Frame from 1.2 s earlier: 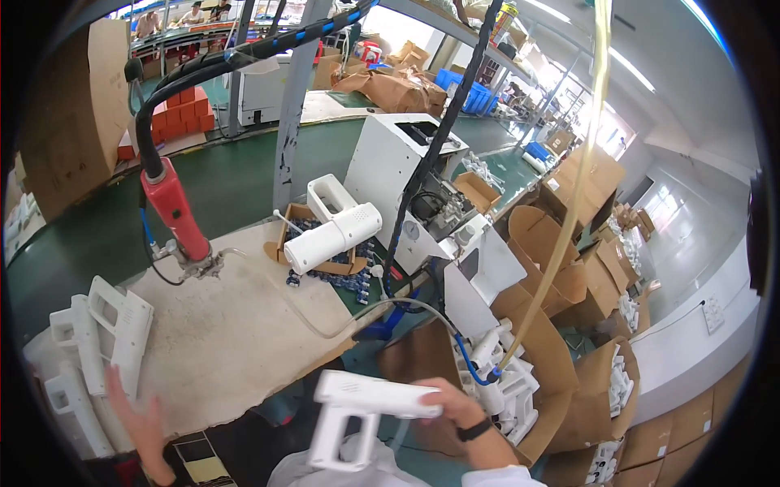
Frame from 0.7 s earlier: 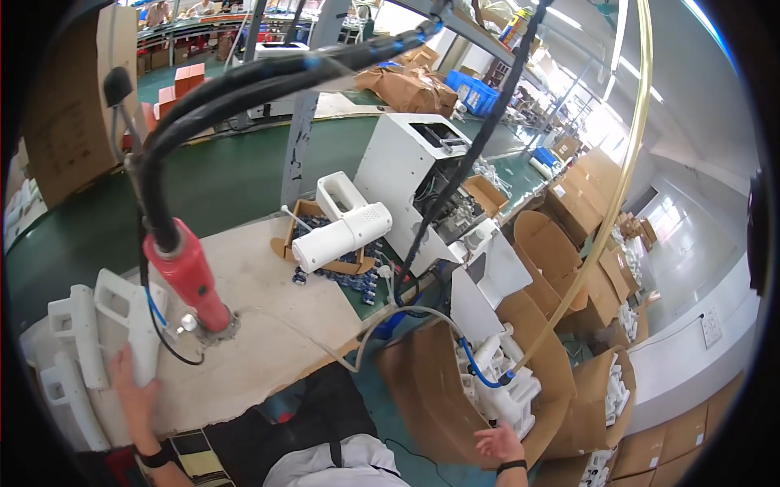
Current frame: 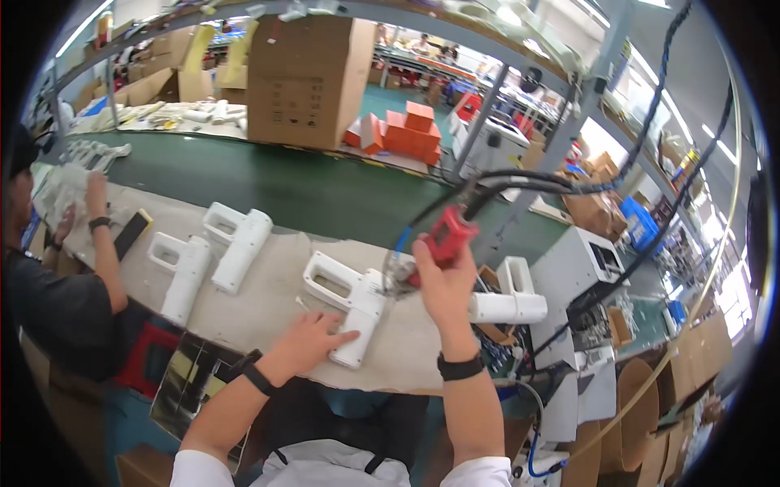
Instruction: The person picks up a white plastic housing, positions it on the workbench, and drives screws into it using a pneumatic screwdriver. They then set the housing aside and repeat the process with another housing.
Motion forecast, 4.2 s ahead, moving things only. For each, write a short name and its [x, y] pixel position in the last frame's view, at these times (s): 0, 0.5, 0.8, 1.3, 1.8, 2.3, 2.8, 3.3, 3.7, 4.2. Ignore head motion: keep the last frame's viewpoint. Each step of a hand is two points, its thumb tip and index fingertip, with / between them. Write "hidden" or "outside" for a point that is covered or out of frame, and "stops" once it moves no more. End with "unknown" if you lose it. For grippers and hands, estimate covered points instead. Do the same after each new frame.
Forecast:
white plastic housing: [355, 308] [343, 310] [346, 318] [350, 320] [350, 323] [353, 323] [359, 332] [362, 334] [370, 327] [369, 327]
red pneumatic screwdriver: [441, 243] [523, 306] [507, 293] [485, 278] [483, 275] [463, 285] [477, 261] [424, 248] [484, 264] [449, 279]
left hand: [328, 355]/[359, 333] [376, 347]/[385, 319] [392, 341]/[380, 318] [394, 338]/[381, 315] [398, 338]/[381, 314] [392, 341]/[385, 310] [365, 349]/[346, 312] [374, 349]/[354, 310] [378, 339]/[357, 305] [363, 341]/[345, 296]
right hand: [418, 253]/[438, 231] [490, 291]/[497, 286] [478, 269]/[483, 267] [456, 250]/[459, 248] [452, 252]/[454, 251] [434, 271]/[437, 271] [438, 238]/[440, 236] [391, 238]/[391, 242] [440, 244]/[442, 244] [412, 265]/[415, 266]

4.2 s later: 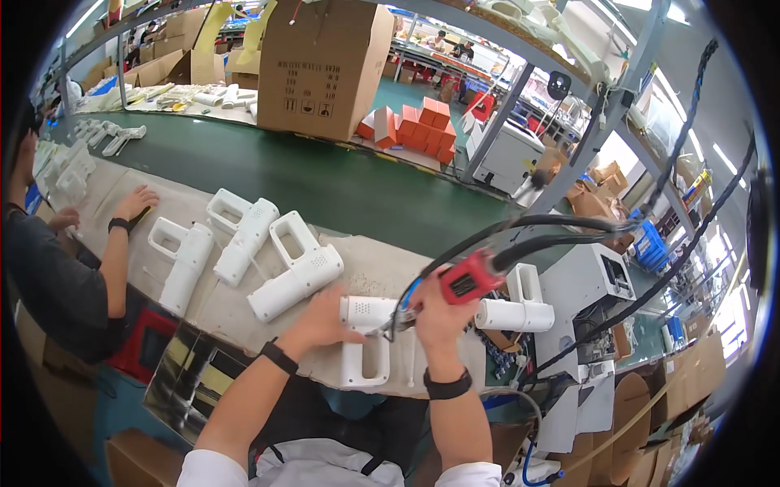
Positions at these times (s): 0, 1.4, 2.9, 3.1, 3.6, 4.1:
white plastic housing: [375, 328] [393, 334] [394, 295] [393, 295] [393, 295] [387, 291]
red pneumatic screwdriver: [461, 282] [443, 271] [506, 296] [470, 293] [484, 298] [420, 298]
left hand: [368, 342]/[353, 293] [382, 353]/[357, 298] [377, 321]/[358, 278] [378, 321]/[359, 279] [376, 319]/[358, 280] [372, 314]/[360, 283]
right hand: [430, 269]/[433, 271] [407, 262]/[412, 260] [470, 281]/[473, 285] [440, 285]/[445, 287] [444, 284]/[445, 282] [389, 290]/[393, 291]

